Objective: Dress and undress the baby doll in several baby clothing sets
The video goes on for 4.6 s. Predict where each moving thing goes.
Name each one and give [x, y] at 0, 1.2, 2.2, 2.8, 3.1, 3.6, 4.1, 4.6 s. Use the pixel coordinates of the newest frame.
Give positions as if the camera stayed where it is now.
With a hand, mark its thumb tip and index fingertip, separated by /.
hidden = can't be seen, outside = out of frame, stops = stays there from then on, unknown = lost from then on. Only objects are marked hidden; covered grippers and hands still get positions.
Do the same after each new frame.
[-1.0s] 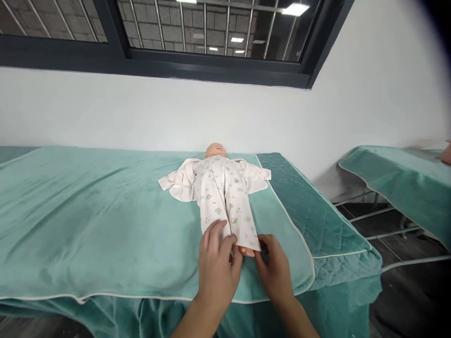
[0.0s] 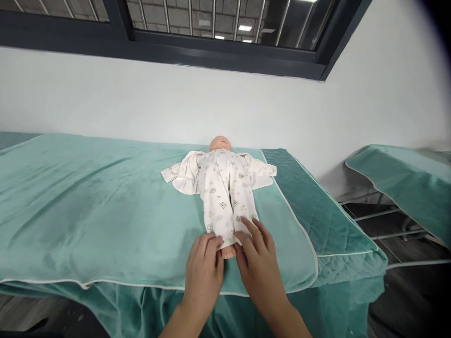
white patterned baby pants: [228, 198] [221, 203] [221, 196] [219, 191] [216, 190] [214, 194] [216, 202] [210, 203]
left hand: [219, 249]/[225, 243] [208, 255]/[213, 248] [216, 190]/[217, 176] [214, 195]/[214, 184] [213, 192]/[213, 185] [205, 188]/[208, 187] [198, 204]/[201, 209] [180, 188]/[176, 184]
right hand: [241, 247]/[235, 237] [241, 256]/[234, 252] [238, 191]/[234, 187] [236, 192]/[230, 182] [238, 196]/[233, 194] [238, 197]/[233, 195] [244, 206]/[239, 208] [258, 193]/[259, 189]

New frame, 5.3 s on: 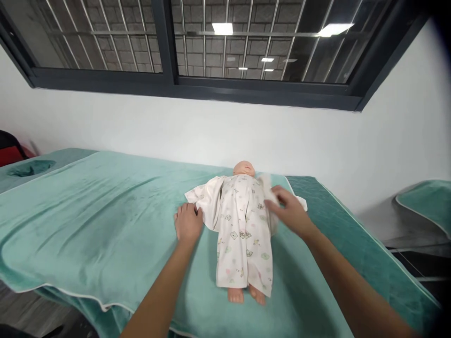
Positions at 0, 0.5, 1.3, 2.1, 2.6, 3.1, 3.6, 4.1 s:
white patterned baby shirt: [244, 192] [240, 193] [242, 198] [241, 193] [236, 192] [244, 197] [247, 203] [250, 200]
left hand: [198, 209]/[197, 212] [198, 208]/[196, 212] [198, 209]/[196, 213] [216, 198]/[215, 205] [249, 227]/[255, 218] [222, 225]/[227, 221] [226, 187]/[228, 189] [246, 174]/[246, 177]
right hand: [270, 202]/[272, 204] [255, 228]/[259, 232] [230, 193]/[234, 182] [231, 199]/[232, 187] [235, 178]/[235, 175] [246, 173]/[244, 172] [254, 174]/[254, 177] [251, 177]/[252, 180]

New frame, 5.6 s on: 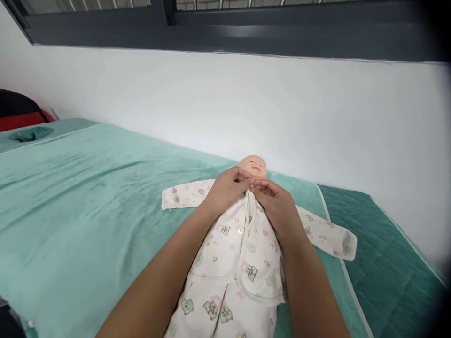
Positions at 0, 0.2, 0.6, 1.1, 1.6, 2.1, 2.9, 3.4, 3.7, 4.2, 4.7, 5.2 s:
left hand: [254, 180]/[252, 181] [252, 184]/[250, 179] [251, 185]/[250, 178] [246, 186]/[249, 182] [238, 188]/[253, 186] [235, 189]/[250, 184] [237, 189]/[252, 188] [237, 189]/[255, 185] [237, 189]/[252, 186] [237, 194]/[247, 195] [245, 201]/[244, 205] [249, 200]/[249, 207]
right hand: [252, 188]/[251, 183] [251, 189]/[251, 184] [250, 189]/[253, 184] [254, 188]/[256, 187] [261, 191]/[255, 188] [260, 190]/[253, 188] [254, 190]/[255, 187] [265, 193]/[253, 192] [264, 195]/[249, 192] [265, 208]/[261, 203] [247, 211]/[252, 212] [257, 202]/[255, 205]

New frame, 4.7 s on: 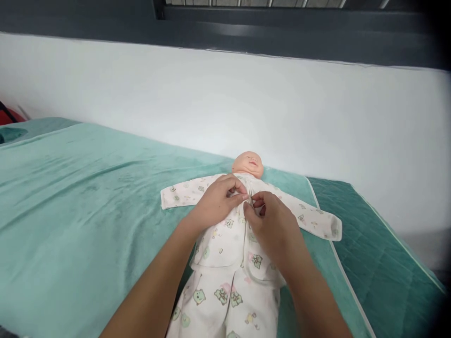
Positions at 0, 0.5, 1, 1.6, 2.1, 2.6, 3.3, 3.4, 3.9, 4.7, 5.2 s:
left hand: [246, 194]/[246, 199] [251, 193]/[251, 199] [248, 197]/[251, 197] [254, 194]/[254, 193] [248, 197]/[251, 192] [248, 208]/[247, 209] [251, 229]/[243, 230] [252, 230]/[244, 230] [251, 227]/[247, 224] [253, 226]/[247, 223] [248, 225]/[244, 220]
right hand: [248, 204]/[252, 205] [258, 195]/[256, 198] [251, 200]/[251, 197] [247, 204]/[250, 199] [254, 198]/[254, 198] [255, 204]/[264, 219] [259, 221]/[272, 240] [258, 220]/[266, 239] [251, 223]/[258, 243] [258, 210]/[254, 225] [250, 222]/[248, 219]

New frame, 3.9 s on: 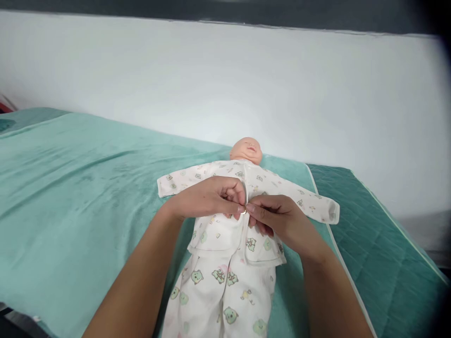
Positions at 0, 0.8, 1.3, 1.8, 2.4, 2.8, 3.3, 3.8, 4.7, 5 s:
left hand: [246, 211]/[242, 208] [249, 210]/[242, 207] [243, 209]/[239, 204] [237, 213]/[238, 207] [239, 209]/[238, 213] [229, 166]/[229, 171] [253, 183]/[256, 162] [251, 185]/[252, 164] stops
right hand: [246, 207]/[253, 227] [254, 194]/[249, 209] [245, 206]/[244, 203] [246, 205]/[246, 204] [249, 202]/[247, 203] [270, 184]/[270, 185] [252, 190]/[252, 172] [253, 181]/[247, 168] [254, 179]/[246, 170] [257, 180]/[253, 170]

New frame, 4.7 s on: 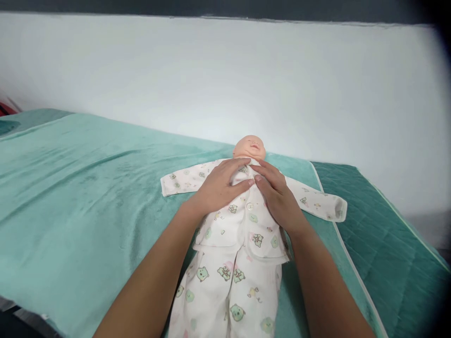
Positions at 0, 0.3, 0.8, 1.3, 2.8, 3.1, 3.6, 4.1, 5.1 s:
white patterned baby shirt: [245, 207] [246, 206] [246, 206] [246, 206] [243, 198] stops
left hand: [254, 180]/[256, 162] [255, 181]/[256, 161] [254, 179]/[255, 161] [253, 178]/[255, 164] [171, 186]/[167, 174] [169, 185]/[170, 177] [162, 178]/[166, 174] [166, 176]/[163, 175] [162, 180]/[162, 170]
right hand: [258, 177]/[250, 167] [262, 177]/[257, 167] [260, 177]/[252, 167] [260, 177]/[253, 166] [287, 318]/[280, 281] [288, 271]/[293, 247] [280, 255]/[279, 259] [285, 270]/[277, 254] [327, 222]/[335, 212]

